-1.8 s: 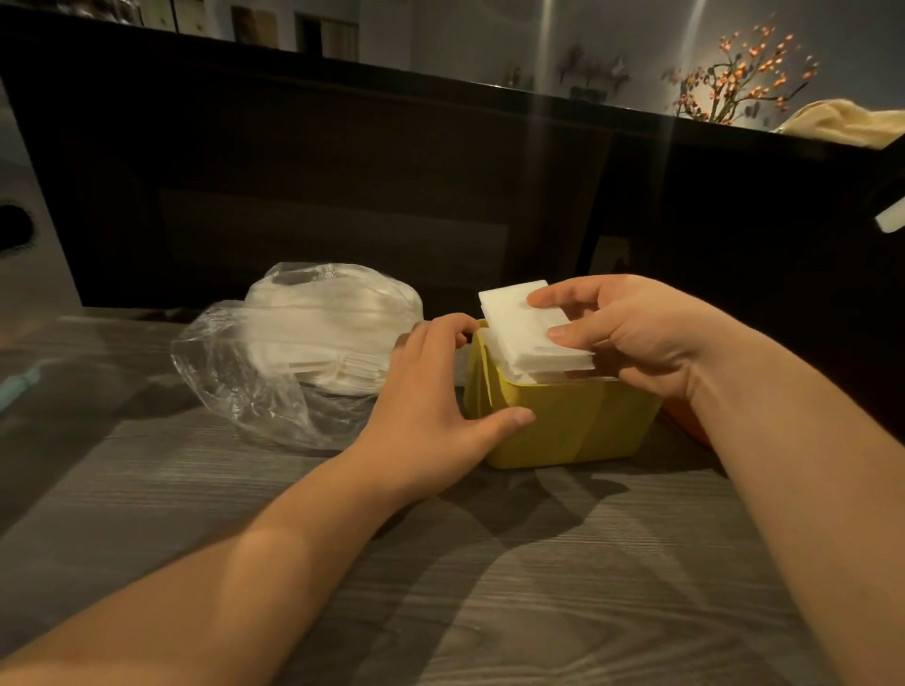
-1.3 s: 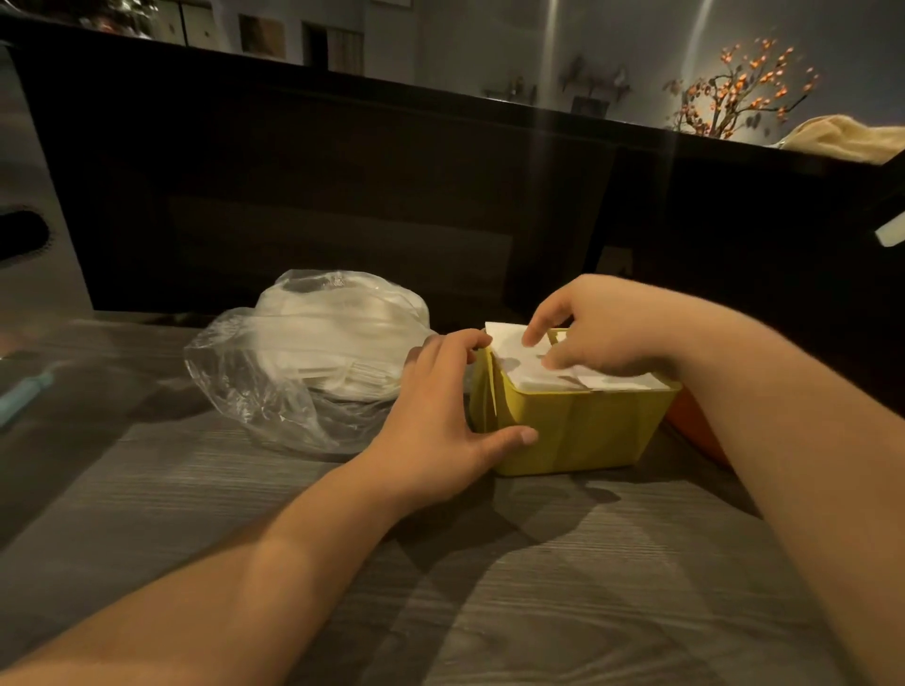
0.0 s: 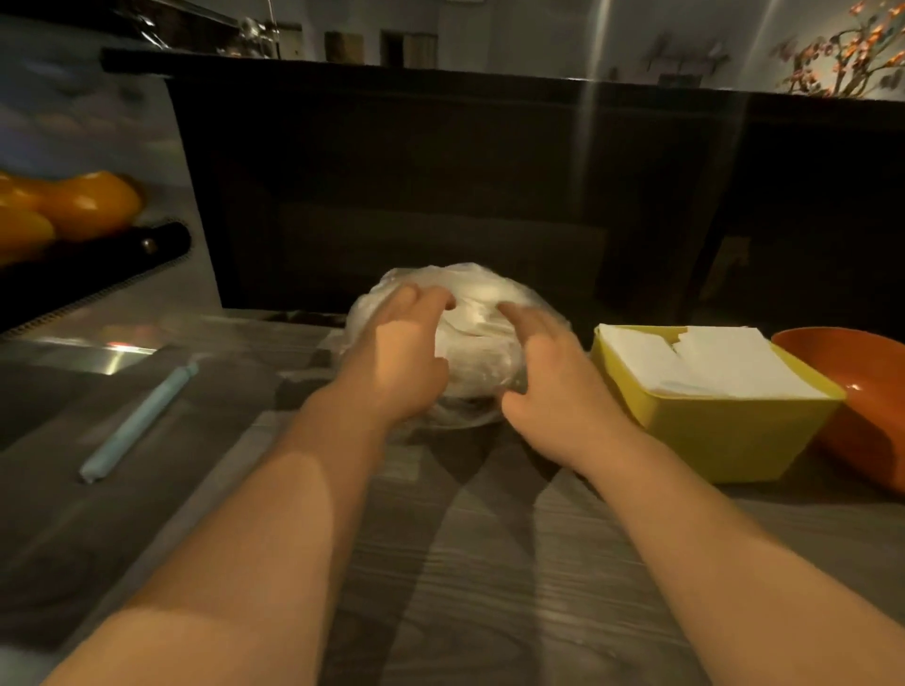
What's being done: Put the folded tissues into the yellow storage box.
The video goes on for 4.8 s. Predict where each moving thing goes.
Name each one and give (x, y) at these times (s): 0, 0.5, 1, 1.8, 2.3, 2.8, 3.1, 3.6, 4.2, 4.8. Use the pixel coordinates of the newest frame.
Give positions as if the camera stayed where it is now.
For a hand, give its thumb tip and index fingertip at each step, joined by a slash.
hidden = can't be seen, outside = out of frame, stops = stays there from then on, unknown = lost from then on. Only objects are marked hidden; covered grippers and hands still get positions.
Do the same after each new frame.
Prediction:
stack of folded white tissues: hidden hidden hidden (494, 384) (613, 459) (640, 470) (635, 470) (633, 471) (651, 517) (713, 307)
left hand: (437, 356)/(451, 295) (398, 354)/(403, 318) (411, 358)/(413, 353) (489, 367)/(487, 340) (569, 449)/(588, 413) (600, 486)/(632, 421) (609, 466)/(617, 417) (606, 481)/(622, 428) (610, 482)/(630, 422) (598, 392)/(601, 371)
right hand: (495, 388)/(498, 295) (476, 390)/(486, 298) (477, 389)/(471, 334) (498, 384)/(516, 341) (600, 463)/(622, 431) (654, 463)/(681, 420) (656, 463)/(677, 422) (657, 465)/(675, 420) (671, 511)/(650, 474) (739, 333)/(713, 272)

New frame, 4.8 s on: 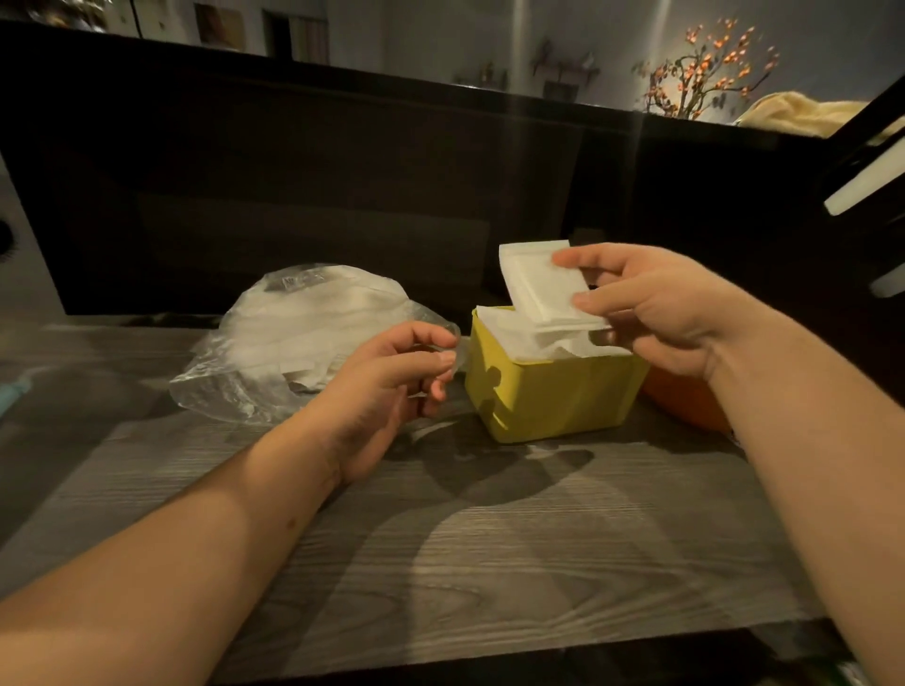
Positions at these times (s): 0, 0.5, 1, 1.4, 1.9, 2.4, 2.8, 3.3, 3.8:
stack of folded white tissues: (549, 286) (523, 322) (521, 331) (521, 336) (511, 338) (522, 332) stops
left hand: (455, 365)/(462, 347) (447, 363)/(458, 351) (440, 376)/(444, 373) (338, 352)/(335, 360) (285, 359)/(316, 291) (294, 366)/(273, 338) (272, 379)/(267, 350) (276, 351)/(270, 352) (338, 352)/(333, 371)
right hand: (570, 307)/(549, 256) (544, 341)/(514, 304) (542, 336)/(508, 305) (513, 346)/(475, 311) (507, 349)/(474, 316) (368, 361)/(341, 335) (368, 373)/(352, 326) (366, 376)/(353, 339) (358, 378)/(352, 314)

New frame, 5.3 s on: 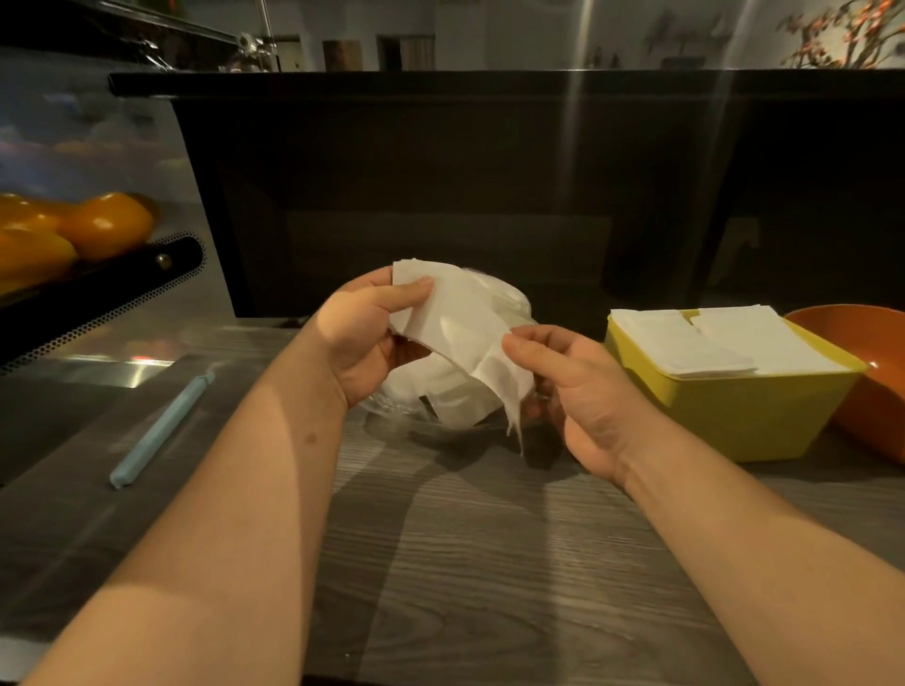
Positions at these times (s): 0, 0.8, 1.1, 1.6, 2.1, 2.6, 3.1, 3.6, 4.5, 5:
loose bunch of folded white tissues: (464, 330) (472, 332) (469, 354) (481, 329) (492, 322) (502, 324) (519, 313) (533, 322) (506, 323) (522, 332)
left hand: (432, 283)/(444, 272) (457, 304)/(469, 300) (467, 314)/(488, 311) (478, 307)/(491, 291) (470, 312)/(478, 288) (473, 325)/(482, 295) (487, 318)/(499, 291) (496, 313)/(509, 300) (471, 305)/(483, 296) (447, 379)/(444, 314)
right hand: (500, 340)/(497, 334) (552, 297)/(480, 322) (516, 346)/(484, 321) (494, 332)/(536, 285) (518, 336)/(516, 310) (520, 334)/(542, 290) (525, 302)/(496, 315) (547, 296)/(542, 289) (520, 323)/(527, 300) (543, 317)/(542, 323)

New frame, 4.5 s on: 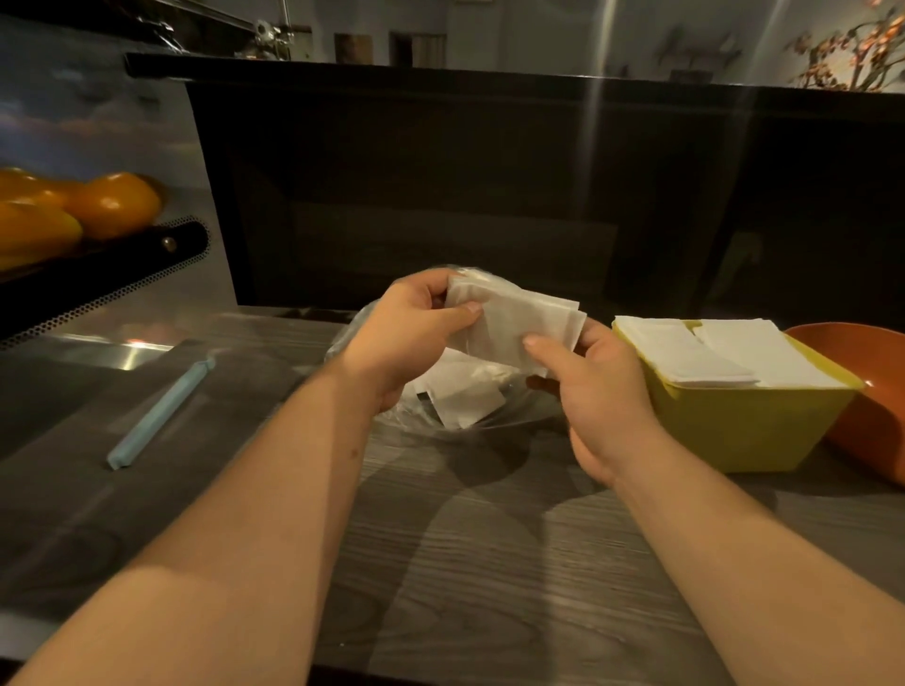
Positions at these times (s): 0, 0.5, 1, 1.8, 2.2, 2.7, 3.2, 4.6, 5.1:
loose bunch of folded white tissues: (512, 324) (529, 334) (566, 328) (524, 346) (501, 346) (534, 323) (542, 307) (513, 320) (551, 303)
left hand: (478, 304)/(491, 296) (449, 377)/(448, 312) (450, 376)/(453, 320) (446, 308)/(455, 303) (444, 286)/(456, 277) (489, 303)/(510, 288) (431, 275)/(460, 261) (478, 289)/(499, 287) (429, 309)/(440, 343)
right hand: (526, 325)/(534, 303) (550, 320)/(548, 325) (592, 311)/(597, 312) (521, 343)/(536, 322) (517, 331)/(527, 310) (557, 306)/(578, 289) (572, 301)/(587, 290) (533, 329)/(539, 295) (562, 305)/(568, 298)

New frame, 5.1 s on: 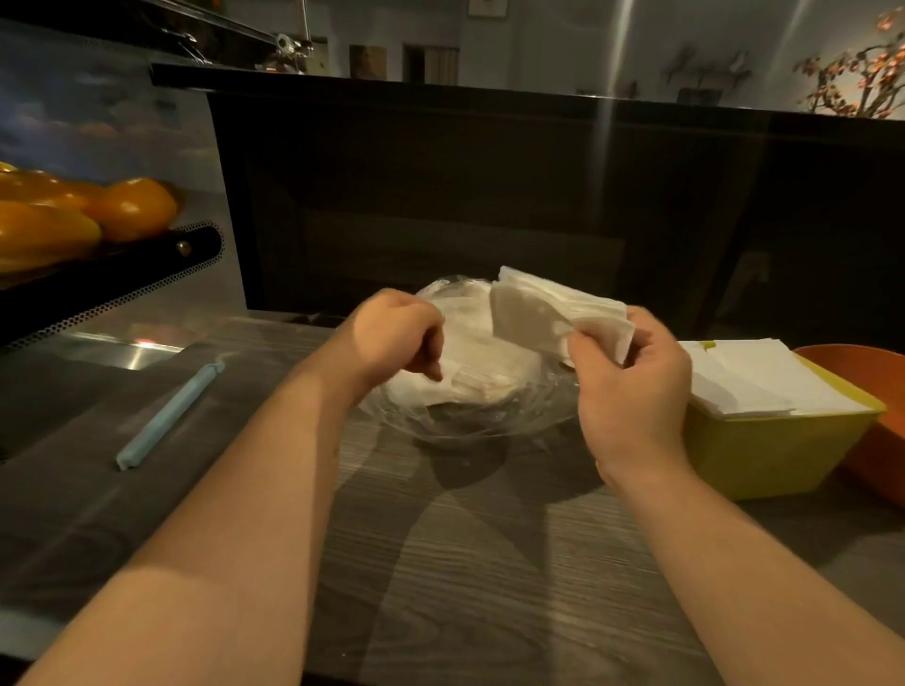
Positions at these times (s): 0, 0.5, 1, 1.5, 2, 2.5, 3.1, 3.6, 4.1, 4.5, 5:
loose bunch of folded white tissues: (560, 318) (556, 321) (554, 324) (556, 324) (555, 326) (556, 326) (551, 328) (556, 335) (526, 323) (510, 340) (506, 352)
left hand: (438, 320)/(448, 354) (444, 415)/(440, 347) (428, 379)/(436, 353) (434, 329)/(438, 339) (430, 315)/(417, 314) (455, 349)/(434, 327) (447, 326)/(443, 325) (433, 275)/(455, 273) (486, 304)/(512, 289) (454, 279)/(488, 294) (490, 283)/(551, 316)
right hand: (571, 320)/(577, 313) (568, 324)/(569, 323) (566, 328)/(568, 326) (570, 326)/(573, 321) (571, 326)/(575, 320) (568, 327)/(572, 324) (564, 330)/(567, 320) (560, 339)/(540, 308) (550, 336)/(555, 311) (538, 333)/(540, 268) (527, 346)/(537, 303)

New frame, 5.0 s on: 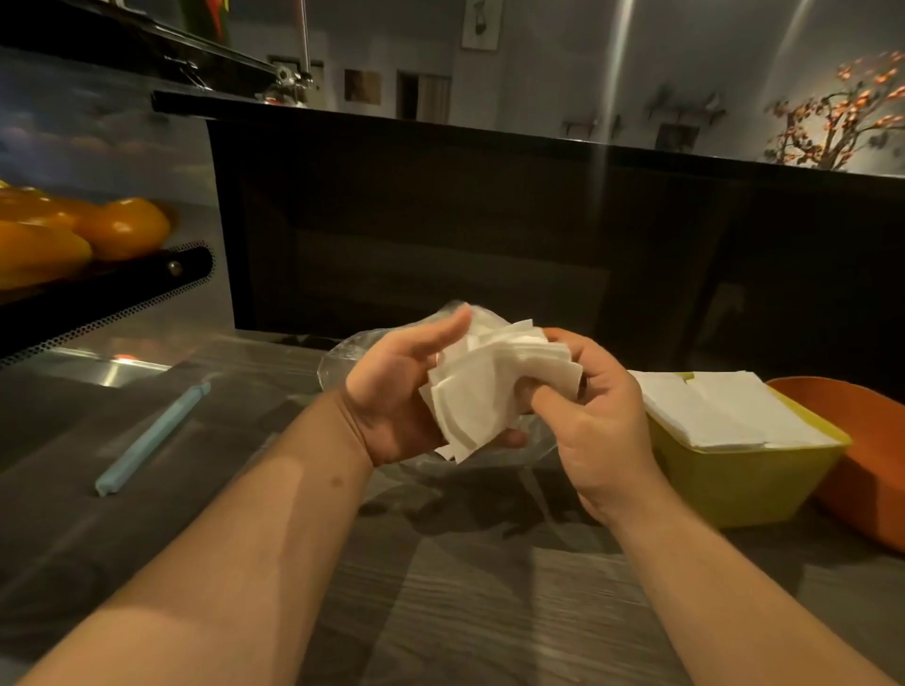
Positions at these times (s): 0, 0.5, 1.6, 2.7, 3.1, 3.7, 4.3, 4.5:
loose bunch of folded white tissues: (495, 382) (512, 367) (660, 535) (673, 531) (673, 544) (725, 596) (790, 375) (731, 402)
left hand: (480, 316)/(538, 348) (447, 338)/(521, 320) (617, 538)/(642, 466) (649, 552)/(663, 463) (645, 547)/(667, 474) (683, 516)/(675, 440) (700, 451)/(721, 412) (688, 466)/(697, 436)
right hand: (515, 377)/(525, 335) (542, 362)/(554, 349) (693, 546)/(723, 490) (673, 535)/(722, 485) (691, 548)/(723, 502) (765, 618)/(689, 531) (819, 414)/(785, 337) (768, 435)/(718, 367)

